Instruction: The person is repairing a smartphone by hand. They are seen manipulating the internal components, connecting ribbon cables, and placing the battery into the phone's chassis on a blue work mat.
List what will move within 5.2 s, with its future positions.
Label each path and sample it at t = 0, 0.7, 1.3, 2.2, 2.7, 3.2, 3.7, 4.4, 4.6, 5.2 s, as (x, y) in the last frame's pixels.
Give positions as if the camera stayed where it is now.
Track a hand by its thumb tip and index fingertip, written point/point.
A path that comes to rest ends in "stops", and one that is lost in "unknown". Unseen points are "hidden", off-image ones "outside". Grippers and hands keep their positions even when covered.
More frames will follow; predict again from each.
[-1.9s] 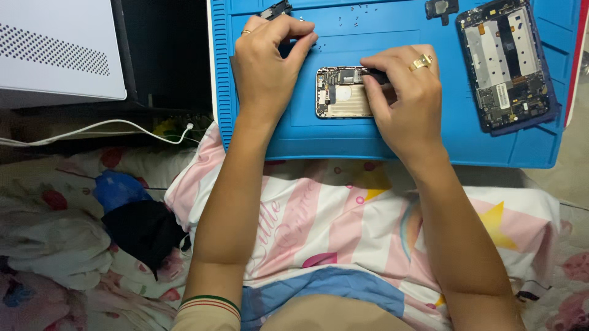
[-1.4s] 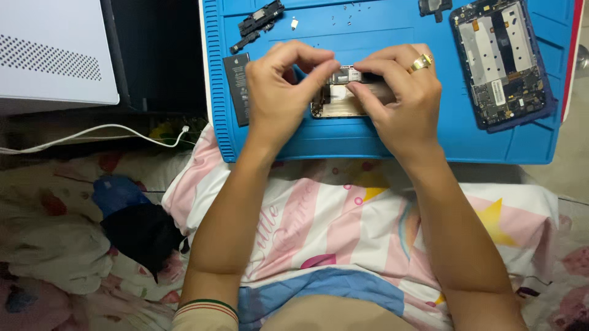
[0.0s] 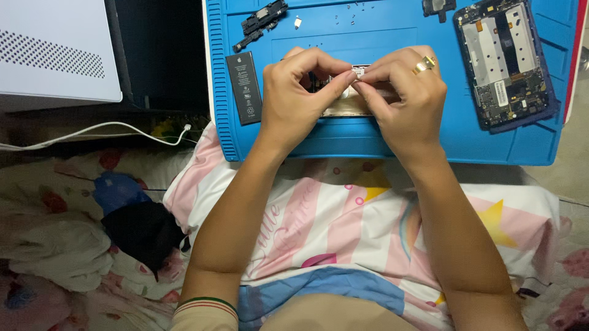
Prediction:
small open silver phone chassis: (361, 94) (361, 94) (361, 94) (366, 84) stops
left hand: (352, 74)/(348, 77) (351, 74)/(348, 78) (355, 75)/(356, 75) (313, 89)/(316, 86) (312, 91)/(314, 90) (315, 92)/(318, 91) (318, 92)/(319, 93) (329, 93)/(328, 91) (326, 90)/(325, 90) (333, 91)/(330, 90)
right hand: (357, 72)/(368, 83) (356, 72)/(368, 84) (356, 75)/(369, 83) (339, 109)/(360, 67) (339, 98)/(329, 87) (343, 101)/(330, 89) (341, 100)/(334, 85) stops

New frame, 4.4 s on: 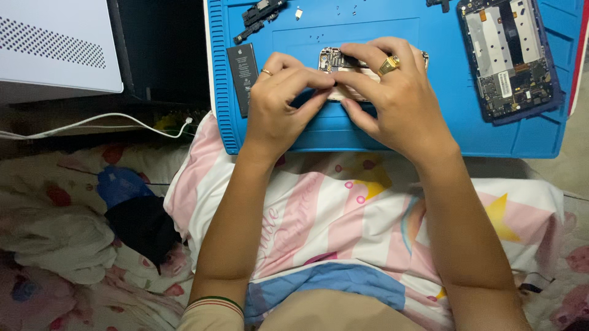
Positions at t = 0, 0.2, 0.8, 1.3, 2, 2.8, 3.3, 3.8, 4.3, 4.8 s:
left hand: (330, 85)/(330, 83) (328, 82)/(327, 82) (335, 83)/(332, 82) (331, 82)/(332, 79) (321, 25)/(314, 27) (345, 60)/(341, 59) (354, 68)/(353, 65) stops
right hand: (342, 91)/(333, 75) (343, 93)/(332, 76) (339, 91)/(334, 77) (341, 92)/(331, 77) (347, 94)/(334, 77) (351, 75)/(362, 66) (355, 72)/(365, 74) stops

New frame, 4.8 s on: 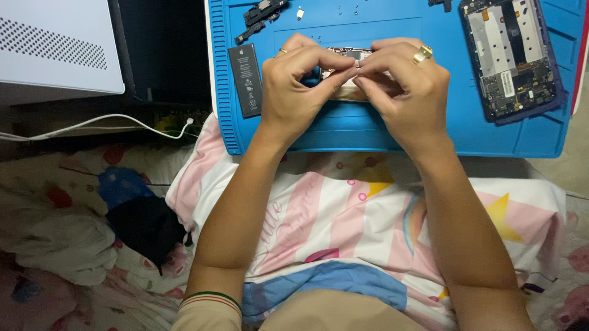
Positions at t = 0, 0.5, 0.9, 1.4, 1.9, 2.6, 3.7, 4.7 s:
small blue-handled screwdriver: (314, 75) (314, 76) (314, 76) (315, 78) hidden hidden (299, 82) (300, 86)
left hand: (356, 68)/(350, 66) (355, 68)/(349, 65) (356, 69)/(349, 66) (357, 70)/(352, 68) (336, 63)/(329, 69) (321, 69)/(317, 72) (322, 73)/(327, 69) (327, 73)/(333, 71)
right hand: (357, 70)/(363, 72) (356, 73)/(365, 77) (356, 73)/(367, 78) (356, 72)/(366, 81) (342, 99)/(358, 58) (350, 85)/(342, 68) (341, 84)/(329, 72) (345, 83)/(331, 75)

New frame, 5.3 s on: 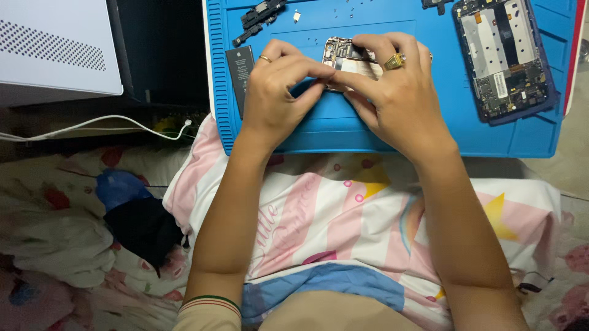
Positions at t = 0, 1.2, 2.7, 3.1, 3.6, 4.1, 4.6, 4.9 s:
small open silver phone chassis: (375, 68) (369, 82) stops
small blue-handled screwdriver: (299, 86) hidden hidden (291, 71) (303, 75) (306, 76) stops
left hand: (323, 78)/(332, 73) (299, 56)/(294, 54) (306, 32)/(300, 32) (334, 58)/(329, 60) (345, 67)/(340, 66) stops
right hand: (344, 85)/(329, 77) (358, 110)/(368, 61) (346, 74)/(348, 61) (346, 71)/(352, 63) (345, 71)/(354, 74) (348, 71)/(357, 77) stops

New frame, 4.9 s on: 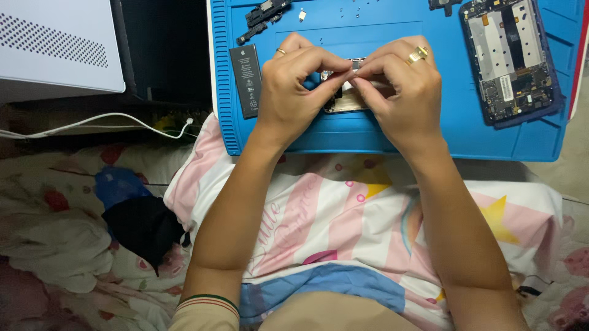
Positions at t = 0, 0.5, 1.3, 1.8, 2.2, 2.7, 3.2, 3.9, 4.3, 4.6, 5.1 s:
small blue-handled screwdriver: (312, 79) (313, 81) (317, 85) hidden hidden hidden hidden (294, 84) stops
left hand: (351, 69)/(348, 69) (345, 71)/(345, 74) (354, 74)/(354, 72) (324, 68)/(318, 71) (323, 69)/(317, 73) (322, 76)/(314, 78) (322, 77)/(317, 78) (320, 77)/(328, 73) (323, 77)/(326, 76) (318, 77)/(331, 73) (329, 78)/(329, 74)
right hand: (352, 71)/(363, 77) (353, 68)/(365, 76) (359, 67)/(366, 72) (331, 110)/(343, 66) (329, 111)/(336, 75) stops

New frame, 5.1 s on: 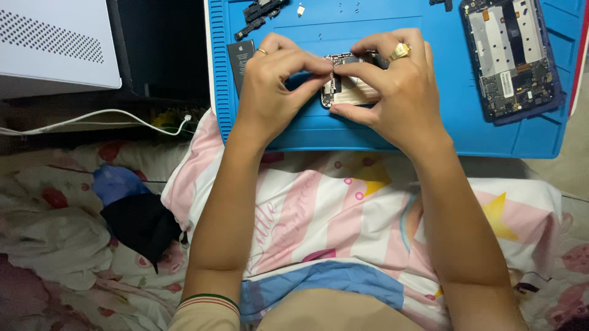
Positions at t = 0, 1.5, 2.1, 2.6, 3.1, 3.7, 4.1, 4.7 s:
small blue-handled screwdriver: (295, 80) (295, 82) (297, 82) (302, 80) (309, 89) hidden hidden hidden
left hand: (328, 74)/(329, 70) (324, 73)/(330, 69) (330, 75)/(329, 69) (311, 83)/(304, 75) (307, 83)/(293, 91) (293, 94)/(289, 93) (324, 105)/(318, 106) (327, 69)/(321, 70)
right hand: (328, 106)/(335, 70) (329, 106)/(334, 69) (329, 106)/(331, 68) (329, 107)/(337, 70) (331, 96)/(338, 71) (339, 83)/(331, 77) (331, 96)/(333, 97) (326, 86)/(341, 65)

